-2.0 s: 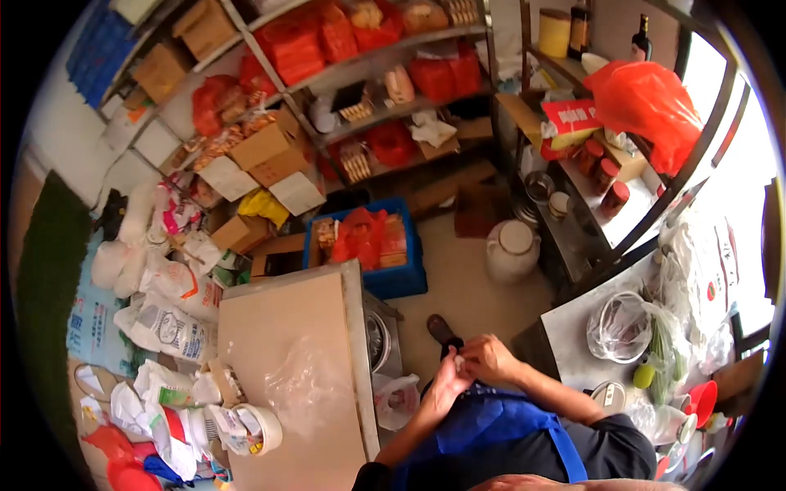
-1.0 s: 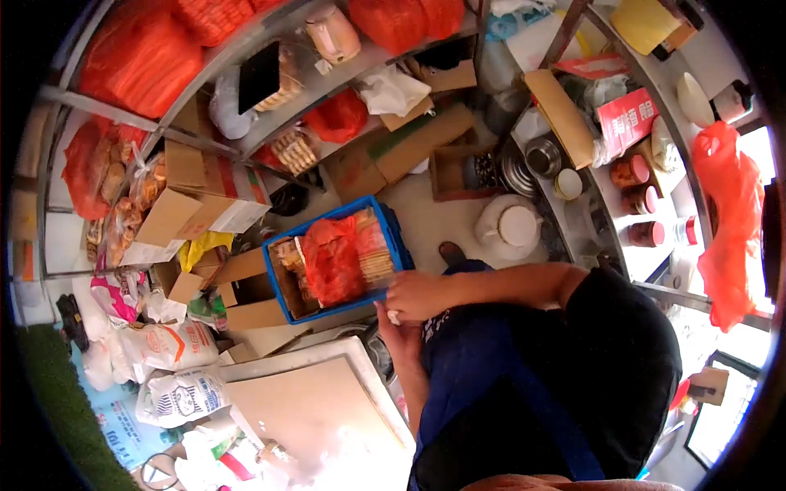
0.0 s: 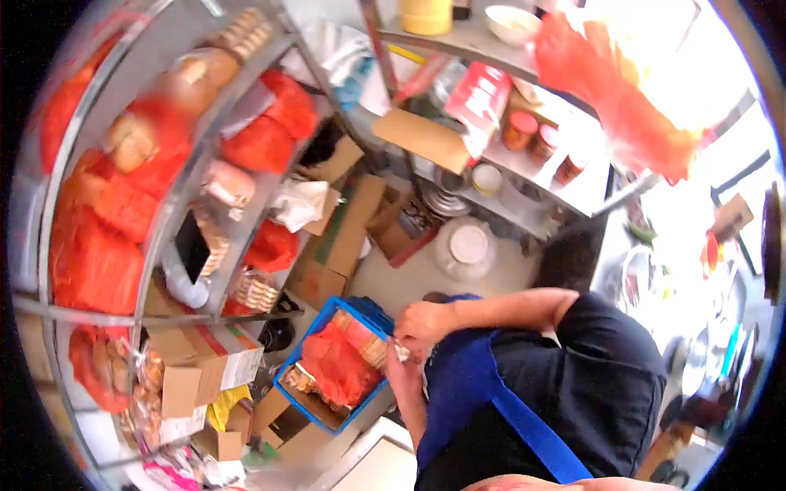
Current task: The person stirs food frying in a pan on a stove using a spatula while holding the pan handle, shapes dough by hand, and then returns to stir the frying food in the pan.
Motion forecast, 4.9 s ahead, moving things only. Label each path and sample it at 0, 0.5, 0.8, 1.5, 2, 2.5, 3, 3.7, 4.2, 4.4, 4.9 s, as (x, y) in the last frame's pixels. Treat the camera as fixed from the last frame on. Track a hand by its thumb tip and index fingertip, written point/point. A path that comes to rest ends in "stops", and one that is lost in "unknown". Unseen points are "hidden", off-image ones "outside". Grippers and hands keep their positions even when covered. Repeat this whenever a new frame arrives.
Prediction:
crumpled white tissue: (402, 352) (392, 360) (384, 371) (376, 374) (373, 377) (375, 376) (378, 375) (377, 377) (383, 416) (397, 444) (424, 459)
left hand: (387, 339)/(397, 335) (377, 354)/(392, 350) (369, 368)/(381, 360) (360, 375)/(372, 362) (357, 377)/(369, 364) (358, 376)/(370, 362) (361, 375)/(373, 361) (363, 377)/(376, 366) (372, 418)/(371, 400) (388, 454)/(382, 431) (430, 462)/(426, 456)
right hand: (405, 342)/(410, 336) (400, 353)/(398, 348) (390, 364)/(384, 358) (391, 367)/(391, 364) (387, 369)/(383, 367) (387, 369)/(380, 369) (391, 361)/(384, 366) (385, 366)/(381, 369) (370, 415)/(362, 415) (395, 445)/(388, 446) (415, 459)/(415, 462)

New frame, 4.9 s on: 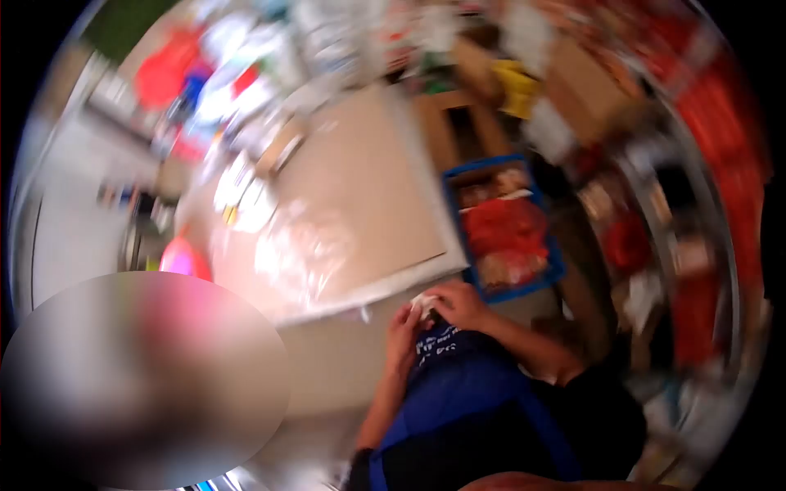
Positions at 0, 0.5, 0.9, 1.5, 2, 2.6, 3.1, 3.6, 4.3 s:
crumpled white tissue: (424, 304) (395, 360) (328, 393) (257, 397) (187, 376) (166, 405) (158, 409) (158, 399) (165, 409)
left hand: (416, 306)/(420, 302) (390, 364)/(389, 357) (320, 384)/(321, 375) (257, 400)/(257, 395) (185, 393)/(192, 387) (165, 412)/(165, 404) (161, 413)/(160, 409) (157, 407)/(156, 396) (206, 465)/(209, 467)
right hand: (435, 302)/(430, 297) (398, 357)/(388, 354) (316, 389)/(313, 394) (249, 386)/(248, 391) (186, 373)/(186, 377) (155, 407)/(161, 410) (158, 410)/(161, 411) (160, 400)/(161, 400) (163, 410)/(165, 412)

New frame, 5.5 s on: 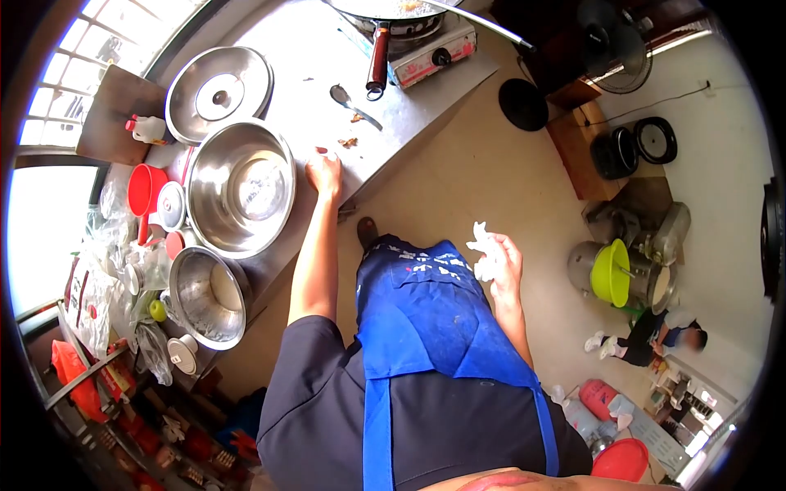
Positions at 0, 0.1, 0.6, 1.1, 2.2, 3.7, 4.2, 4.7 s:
crumpled white tissue: (485, 253) (484, 253) (481, 255) (480, 256) (476, 254) (350, 268) (338, 260) (372, 264)
long metal spatula: (476, 20) (476, 20) (476, 20) (476, 20) (476, 20) (452, 9) outside outside
golden fried food pieces: (408, 5) (408, 5) (408, 5) (408, 5) (408, 5) (408, 5) outside outside
small brown food scraps: (322, 150) (327, 148) (346, 139) (353, 118) (346, 144) stops
left hand: (332, 152)/(325, 151) (337, 152)/(332, 150) (349, 144)/(346, 139) (353, 122)/(346, 118) (338, 139)/(340, 141) (356, 248)/(348, 254) (354, 248)/(351, 242) (383, 248)/(381, 247)
right hand: (494, 240)/(487, 238) (493, 240)/(486, 238) (487, 240)/(482, 240) (485, 241)/(480, 240) (484, 235)/(478, 240) (492, 40)/(489, 7) (509, 18)/(512, 18) outside

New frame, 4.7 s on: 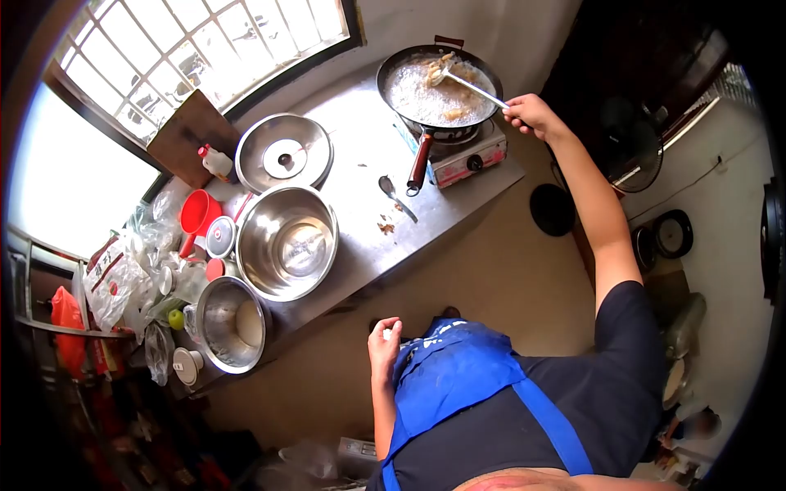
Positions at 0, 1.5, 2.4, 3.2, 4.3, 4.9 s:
long metal spatula: (474, 88) (490, 109) (497, 103) (465, 122) (492, 93) (476, 85)
left hand: (399, 321)/(397, 321) (401, 265)/(400, 256) (432, 182)/(398, 168) (428, 172)/(418, 170) (431, 188)/(409, 171) (428, 252)/(416, 238)
right hand: (504, 111)/(501, 113) (529, 113)/(529, 124) (531, 97)/(522, 93) (481, 142)/(483, 145) (524, 103)/(526, 111) (494, 101)/(489, 106)

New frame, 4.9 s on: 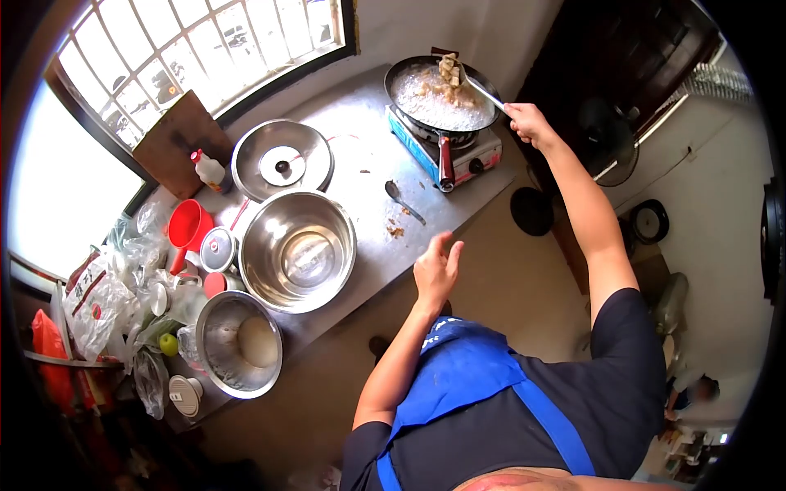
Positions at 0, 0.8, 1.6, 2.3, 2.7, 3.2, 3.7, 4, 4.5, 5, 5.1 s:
long metal spatula: (484, 92) (455, 88) (494, 92) (502, 105) (495, 121) (502, 95) (513, 88) (502, 105) (490, 122) (489, 119) (496, 119)
golden fried food pieces: (446, 79) (446, 92) (453, 88) (460, 93) (454, 94) (453, 101) (451, 104) (452, 102) (451, 96) (449, 87) (452, 85)
left hand: (462, 244)/(446, 233) (458, 174)/(440, 160) stops
right hand: (505, 107)/(500, 111) (483, 100)/(484, 100) (521, 110)/(515, 102) (525, 116)/(518, 118) (515, 131)/(512, 141) (532, 107)/(528, 100) (554, 77)/(543, 70) (536, 95)/(530, 93) (519, 134)/(520, 135) (511, 139)/(509, 130) (516, 137)/(514, 128)

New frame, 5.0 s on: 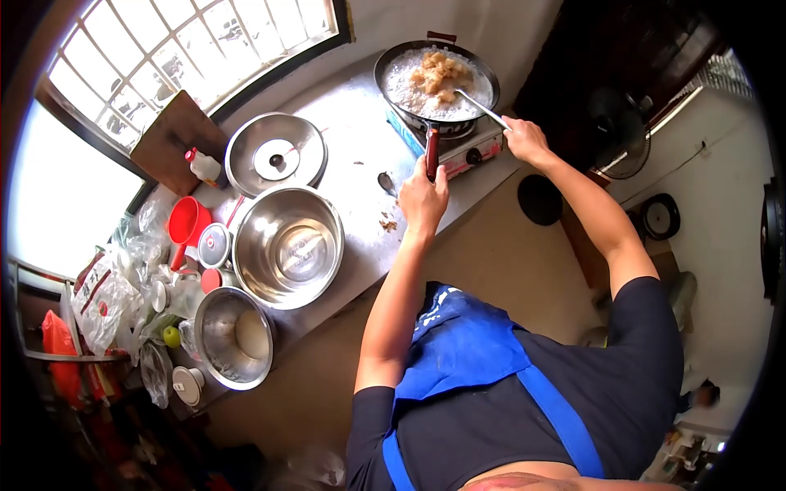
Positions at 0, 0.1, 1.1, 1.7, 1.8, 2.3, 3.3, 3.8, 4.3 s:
long metal spatula: (483, 108) (490, 108) (485, 65) (442, 88) (437, 92) (422, 88) (500, 78) (505, 95) (463, 114)
golden fried food pieces: (438, 75) (442, 73) (430, 81) (428, 73) (429, 73) (417, 77) (444, 85) (442, 84) (431, 79)
right hand: (507, 130)/(505, 119) (513, 128)/(511, 117) (535, 66)/(525, 56) (486, 63)/(478, 69) (477, 75)/(475, 77) (451, 91)/(454, 93) (544, 88)/(538, 91) (548, 86)/(541, 88) (496, 124)/(495, 124)

